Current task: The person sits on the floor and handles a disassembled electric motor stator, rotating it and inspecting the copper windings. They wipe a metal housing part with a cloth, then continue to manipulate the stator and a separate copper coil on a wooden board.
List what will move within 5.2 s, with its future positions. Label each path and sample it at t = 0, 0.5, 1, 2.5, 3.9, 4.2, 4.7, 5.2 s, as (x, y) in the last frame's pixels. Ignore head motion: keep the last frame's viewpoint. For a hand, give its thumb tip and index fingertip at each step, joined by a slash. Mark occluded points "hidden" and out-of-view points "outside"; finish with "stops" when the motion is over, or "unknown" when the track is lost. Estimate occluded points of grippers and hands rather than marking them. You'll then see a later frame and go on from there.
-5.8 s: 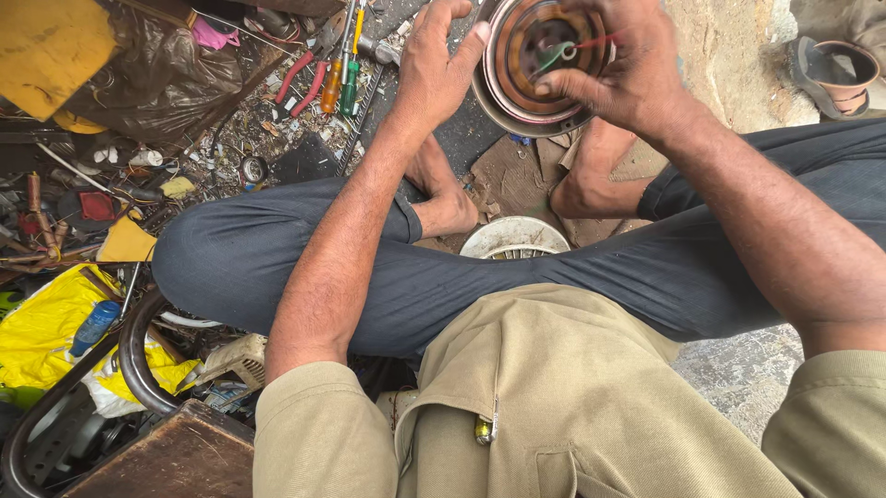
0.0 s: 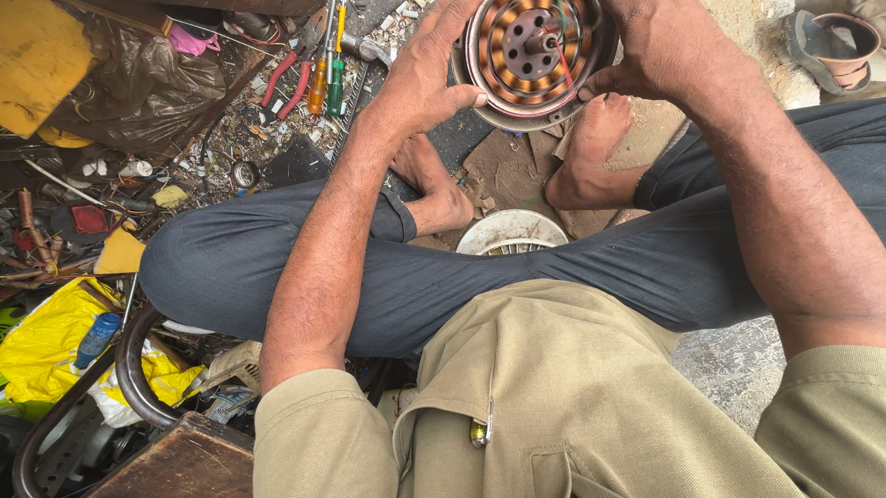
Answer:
left hand: (485, 103)/outside (482, 102)/outside (484, 102)/outside (503, 109)/(511, 23) (523, 107)/(509, 61) (521, 113)/(512, 46) (523, 119)/(512, 55) (525, 134)/(515, 75)

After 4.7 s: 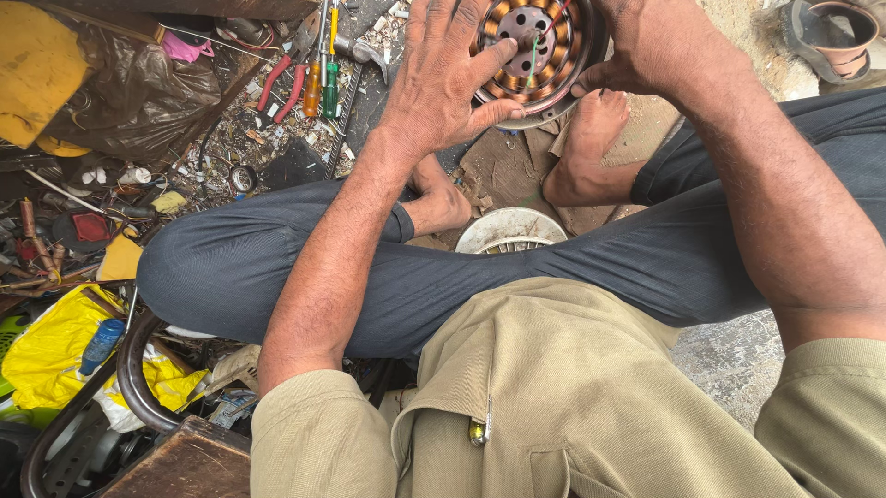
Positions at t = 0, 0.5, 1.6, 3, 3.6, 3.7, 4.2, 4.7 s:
left hand: (516, 118)/(503, 53) (518, 132)/(507, 73) (516, 108)/(497, 63) (513, 112)/(499, 65) (516, 113)/(501, 59) (520, 127)/(508, 70) (515, 117)/(500, 68) (510, 113)/(499, 64)
right hand: (580, 90)/outside (579, 89)/(586, 11) (578, 90)/(584, 3) (581, 91)/(584, 9) (579, 91)/(590, 18) (579, 92)/(587, 18) (580, 89)/(589, 17) (578, 93)/(583, 7)

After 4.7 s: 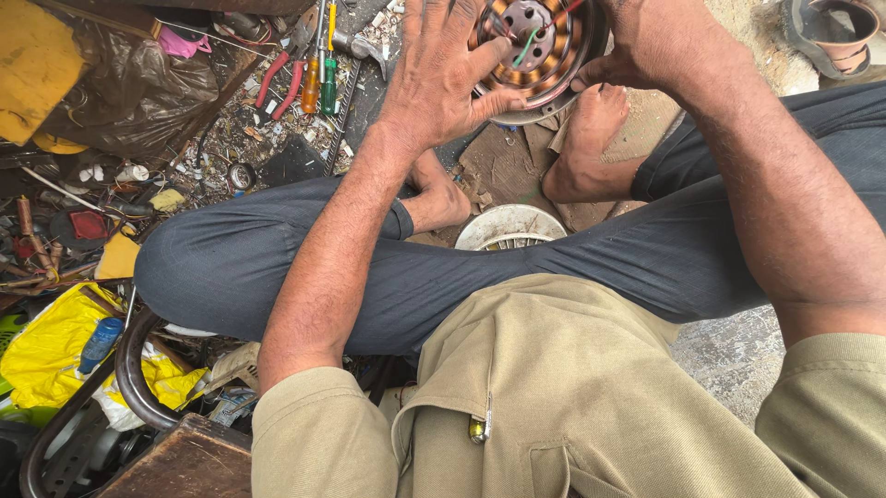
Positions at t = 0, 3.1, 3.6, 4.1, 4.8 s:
right hand: (577, 87)/(582, 0) (578, 85)/(587, 19) (581, 86)/(589, 5) (578, 86)/(585, 4) (579, 87)/(589, 12)

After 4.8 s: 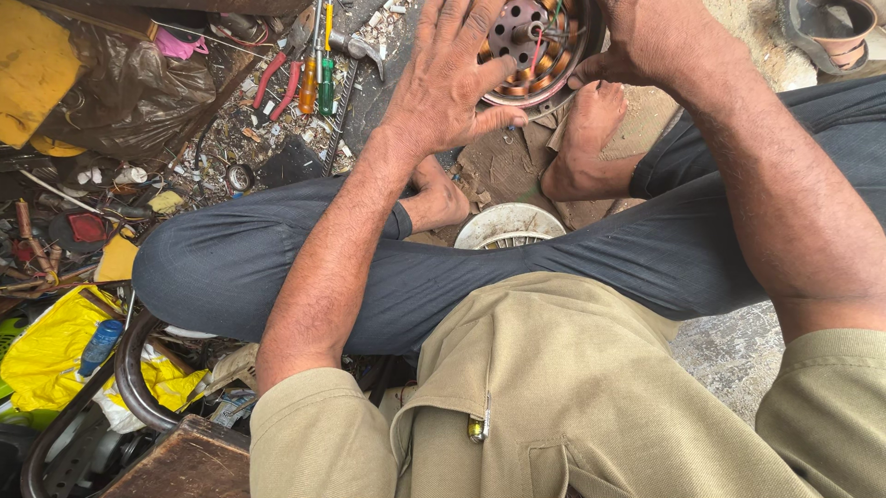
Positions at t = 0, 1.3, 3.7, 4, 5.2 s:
left hand: (517, 118)/(502, 71) (511, 101)/(496, 48) (501, 105)/outside (499, 107)/outside (494, 91)/outside
right hand: (576, 84)/(584, 10) (576, 84)/(579, 8) (571, 67)/(588, 9) (561, 75)/(567, 6) (561, 75)/(562, 5)

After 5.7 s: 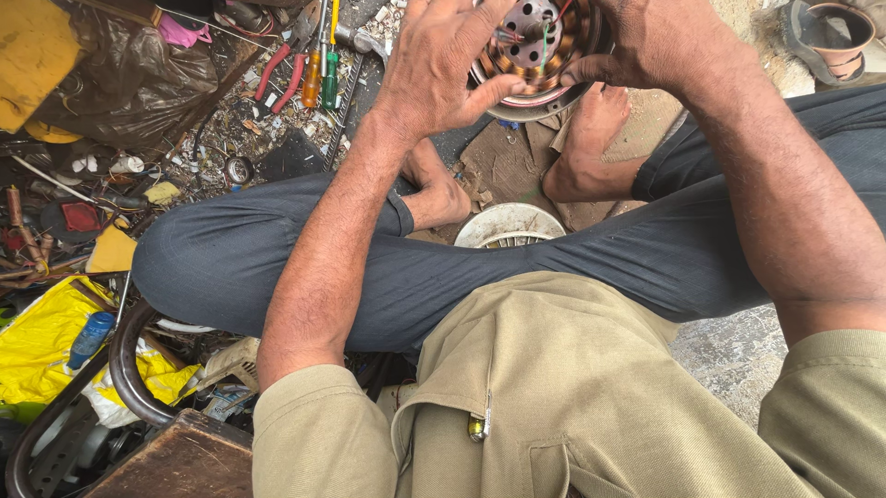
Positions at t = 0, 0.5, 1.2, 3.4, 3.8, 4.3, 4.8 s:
motor stator in round metal housing: (532, 40) (532, 40) (532, 39) (528, 32) (513, 39) (521, 43) (521, 43)
left hand: (514, 90)/outside (502, 100)/outside (501, 97)/outside (491, 100)/outside (505, 46)/outside (357, 142)/(298, 58) (163, 387)/(126, 361)

